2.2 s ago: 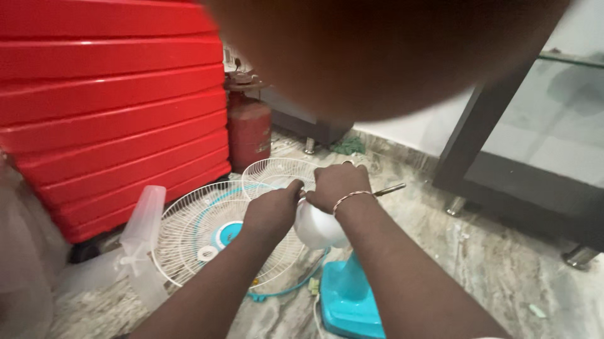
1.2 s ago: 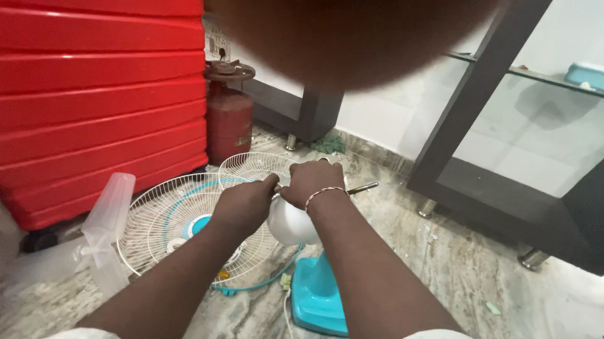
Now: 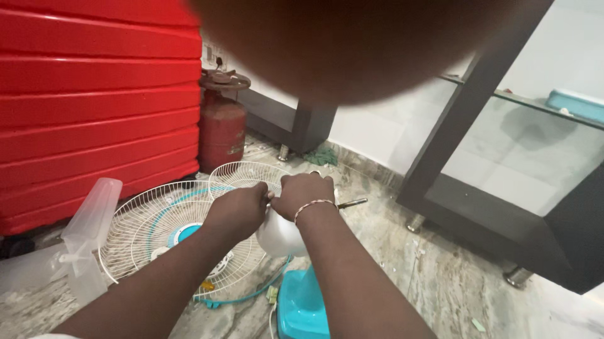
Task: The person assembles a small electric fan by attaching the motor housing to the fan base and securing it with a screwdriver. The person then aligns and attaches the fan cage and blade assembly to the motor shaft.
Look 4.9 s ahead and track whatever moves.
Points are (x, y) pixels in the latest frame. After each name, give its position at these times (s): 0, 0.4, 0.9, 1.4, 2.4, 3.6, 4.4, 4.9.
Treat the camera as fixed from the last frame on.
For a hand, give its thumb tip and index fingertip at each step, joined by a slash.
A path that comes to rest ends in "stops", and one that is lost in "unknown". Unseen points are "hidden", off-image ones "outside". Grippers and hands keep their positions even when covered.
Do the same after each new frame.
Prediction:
left hand: (267, 197)/(262, 198) (275, 195)/(270, 214) (274, 192)/(279, 190) (279, 213)/(279, 192) (279, 215)/(277, 193) (272, 208)/(276, 206) stops
right hand: (273, 200)/(286, 192) (280, 203)/(288, 196) (279, 217)/(281, 205) (279, 208)/(282, 201) (279, 214)/(283, 204) (277, 215)/(284, 200) (274, 216)/(284, 202) (273, 218)/(284, 204)

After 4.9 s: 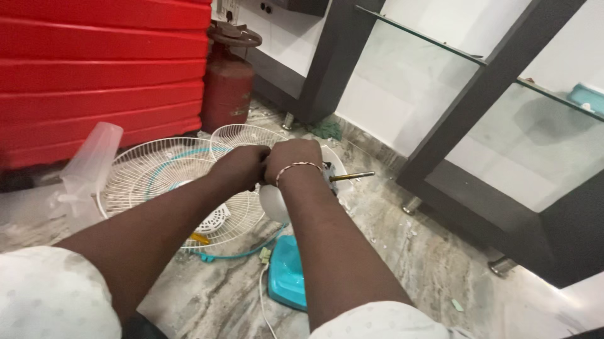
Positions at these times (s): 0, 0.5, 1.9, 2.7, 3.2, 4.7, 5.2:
left hand: (271, 166)/(272, 165) (273, 165)/(275, 162) (273, 168)/(277, 153) (270, 176)/(270, 166) (274, 178)/(270, 185) (270, 168)/(286, 175) (260, 148)/(272, 156)
right hand: (268, 179)/(281, 167) (269, 180)/(282, 171) (269, 183)/(281, 170) (272, 186)/(281, 172) (270, 177)/(283, 165) (277, 163)/(279, 162) (279, 163)/(281, 160)

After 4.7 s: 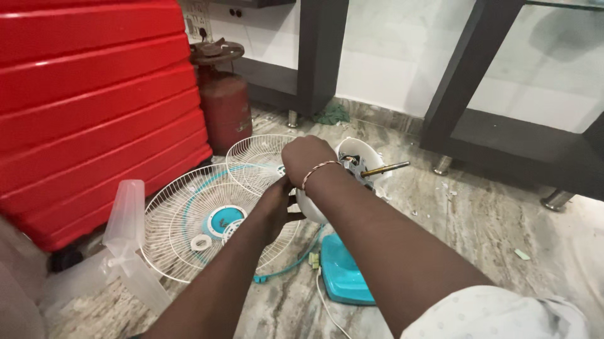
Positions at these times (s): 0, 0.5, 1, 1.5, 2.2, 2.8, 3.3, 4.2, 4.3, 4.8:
left hand: (292, 173)/(308, 175) (275, 156)/(289, 160) (287, 142)/(309, 149) (287, 149)/(307, 156) (287, 151)/(306, 156) (285, 146)/(303, 152) (281, 144)/(302, 153) (278, 146)/(301, 155) stops

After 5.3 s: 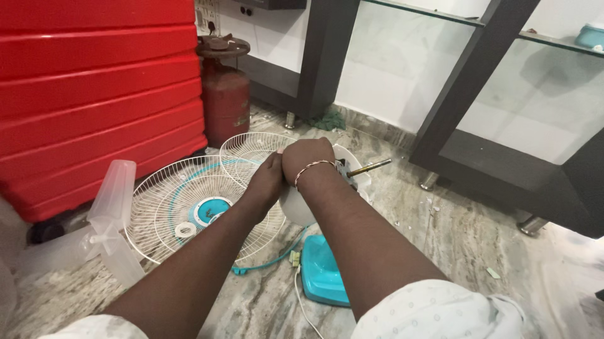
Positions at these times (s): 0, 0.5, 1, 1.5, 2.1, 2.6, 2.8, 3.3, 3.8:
left hand: (280, 156)/(293, 163) (282, 166)/(295, 167) (283, 166)/(293, 173) (284, 176)/(283, 165) (289, 182)/(287, 177) (290, 181)/(290, 169) stops
right hand: (293, 165)/(296, 167) (295, 170)/(297, 169) (289, 178)/(297, 170) (299, 175)/(301, 173) stops

